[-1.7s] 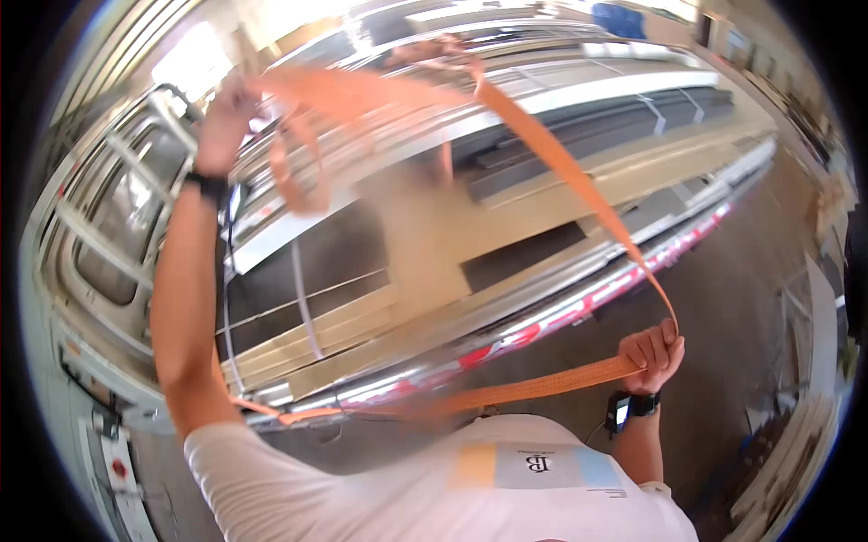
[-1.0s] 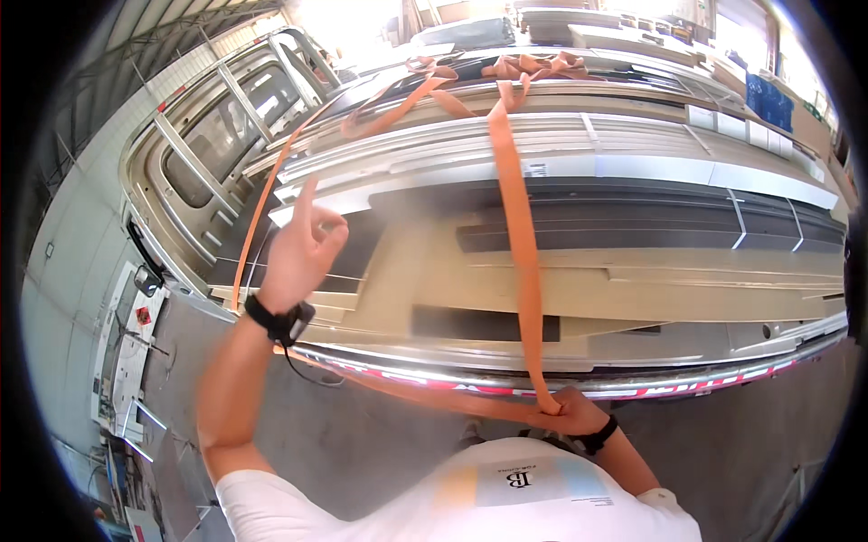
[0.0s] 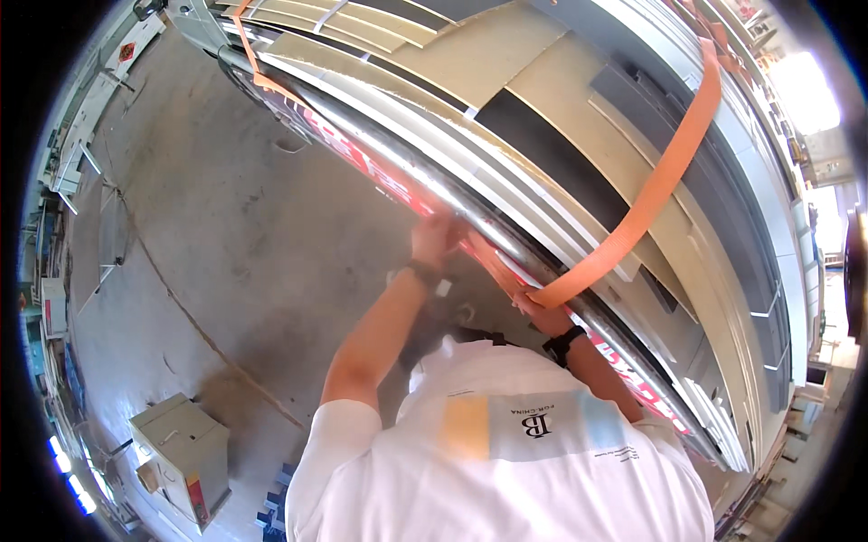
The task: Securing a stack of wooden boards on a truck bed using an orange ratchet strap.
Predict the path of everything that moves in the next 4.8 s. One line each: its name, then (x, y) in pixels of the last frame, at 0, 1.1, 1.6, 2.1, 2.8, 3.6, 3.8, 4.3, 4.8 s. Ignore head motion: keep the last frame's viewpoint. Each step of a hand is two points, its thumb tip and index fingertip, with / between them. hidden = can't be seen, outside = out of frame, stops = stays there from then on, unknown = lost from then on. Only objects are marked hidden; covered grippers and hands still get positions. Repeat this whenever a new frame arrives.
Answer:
long orange ratchet strap: (651, 196) (580, 177) (622, 206) (629, 203) (684, 186) (648, 189) (638, 164) (640, 160) (731, 118)
left hand: (447, 209)/(450, 217) (474, 188)/(487, 194) (461, 195)/(465, 203) (452, 216)/(448, 223) (443, 233)/(450, 226) (468, 268)/(482, 262) (450, 246)/(461, 251) (473, 217)/(487, 229) (484, 41)/(502, 18)
right hand: (515, 293)/(519, 306) (522, 356)/(527, 354) (510, 365)/(505, 338) (473, 243)/(484, 237) (463, 235)/(469, 229) (450, 233)/(455, 227) (450, 232)/(456, 229) (513, 317)/(516, 289) (731, 87)/(719, 90)

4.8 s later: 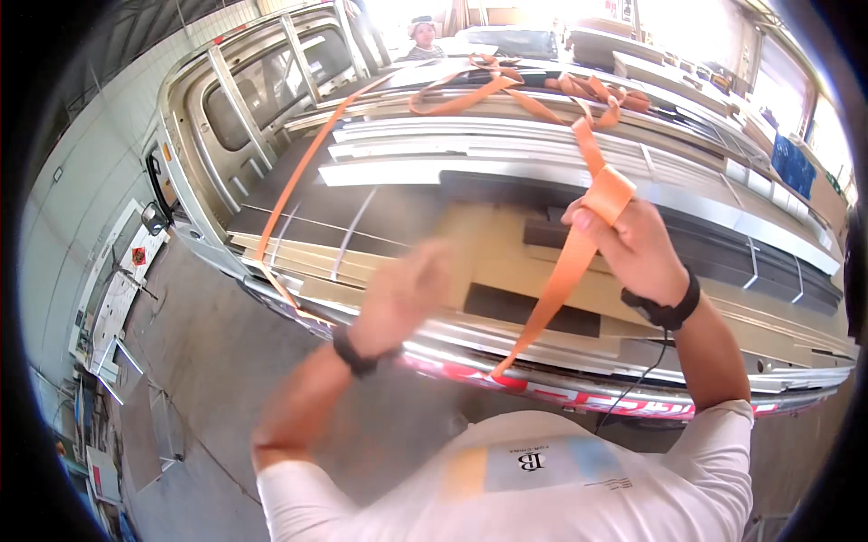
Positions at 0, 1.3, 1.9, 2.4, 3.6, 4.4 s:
long orange ratchet strap: (590, 230) (588, 178) (576, 163) (574, 172) (570, 173) (567, 179)
left hand: (441, 269)/(444, 245) (453, 94)/(434, 64) (480, 96)/(464, 59) (513, 97)/(495, 60) (527, 93)/(515, 66) (588, 112)/(584, 127)
right hand: (576, 216)/(577, 214) (580, 159)/(578, 142) (567, 162)/(578, 156) (569, 171)/(583, 172) stops

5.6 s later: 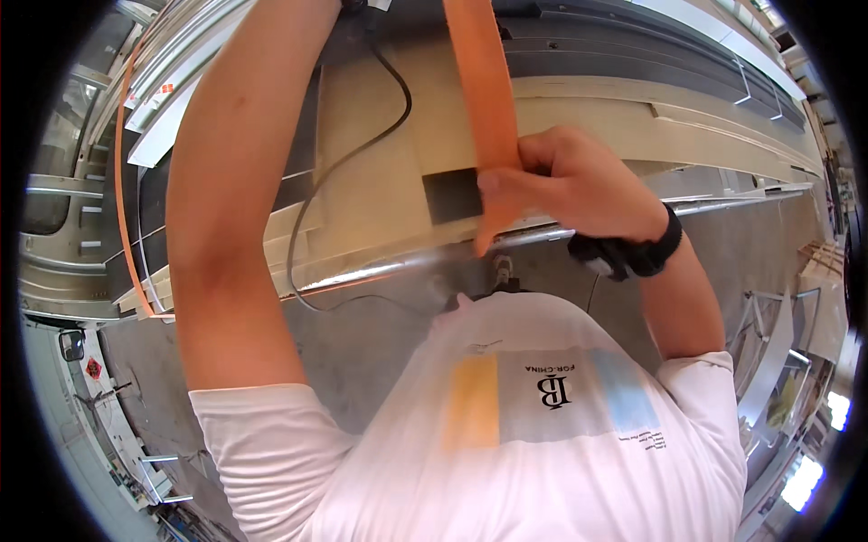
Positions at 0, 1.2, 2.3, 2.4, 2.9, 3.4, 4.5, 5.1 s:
long orange ratchet strap: (491, 122) (394, 6) outside outside outside (393, 6) (449, 109) (449, 109)
left hand: outside outside outside outside outside outside (548, 369)/(538, 363) (627, 323)/(619, 312)
right hand: (495, 180)/(507, 188) (442, 118)/(448, 110) (630, 166)/(633, 149) (634, 168)/(636, 149) (628, 162)/(628, 137) (628, 160)/(624, 138) (665, 289)/(666, 293) (743, 215)/(749, 204)

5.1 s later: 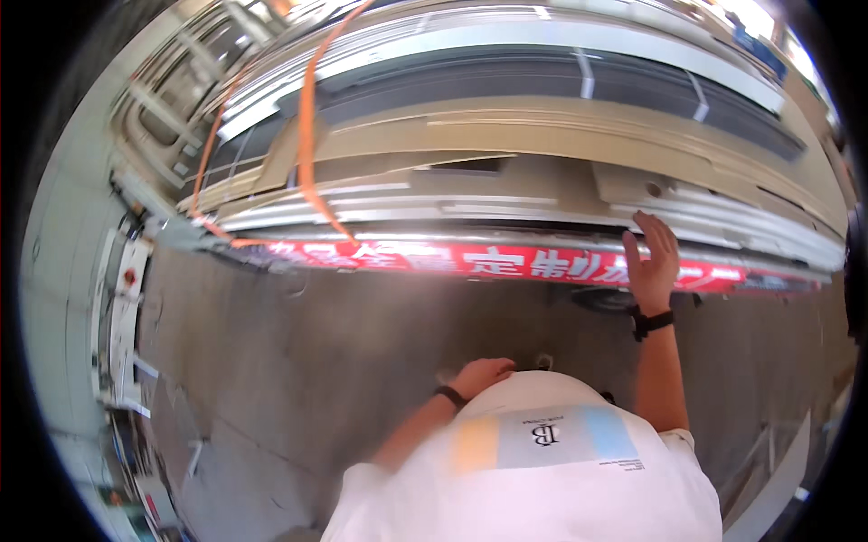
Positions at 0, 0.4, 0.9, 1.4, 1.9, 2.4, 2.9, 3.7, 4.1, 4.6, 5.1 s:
left hand: (508, 368)/(509, 359) (512, 368)/(510, 361) (447, 280)/(439, 261) (428, 255)/(411, 230) (360, 229)/(335, 222) (438, 255)/(424, 232) (440, 258)/(434, 233) (482, 257)/(549, 259) unknown
right hand: (630, 231)/(637, 215) (611, 209)/(614, 187) (611, 199)/(617, 186) (617, 203)/(623, 190) (617, 198)/(622, 184) (617, 206)/(622, 192) (610, 212)/(617, 195) (613, 212)/(620, 200) (607, 212)/(616, 195) stops

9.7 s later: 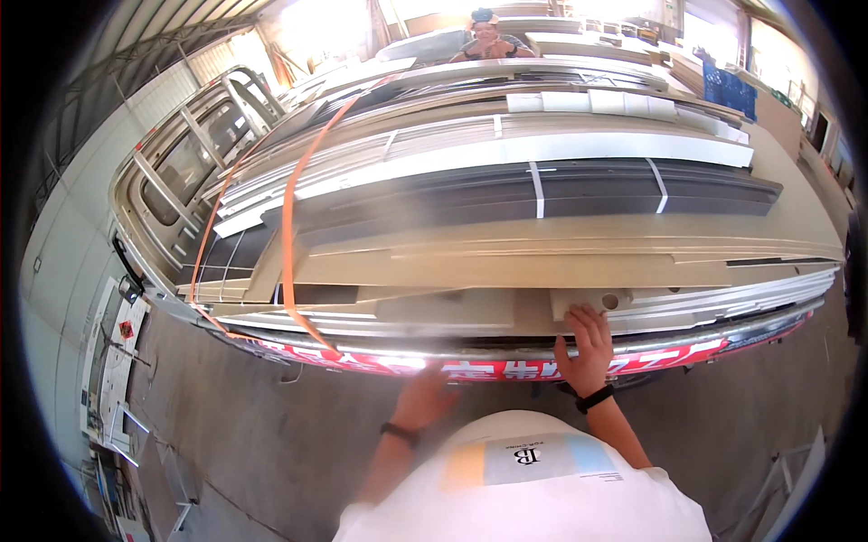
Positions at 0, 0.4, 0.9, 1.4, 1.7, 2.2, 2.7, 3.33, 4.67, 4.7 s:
long orange ratchet strap: (287, 217) (287, 217) (287, 217) (287, 217) (287, 217) (287, 217) (287, 217) (495, 253) (424, 328) (419, 333)
left hand: (454, 391)/(447, 371) (441, 360)/(435, 329) (397, 317)/(373, 278) (224, 275)/(190, 259) (223, 268)/(188, 255) (250, 237)/(205, 206) (299, 196)/(258, 156) (435, 332)/(433, 307) (230, 273)/(228, 281) (207, 294)/(204, 306)

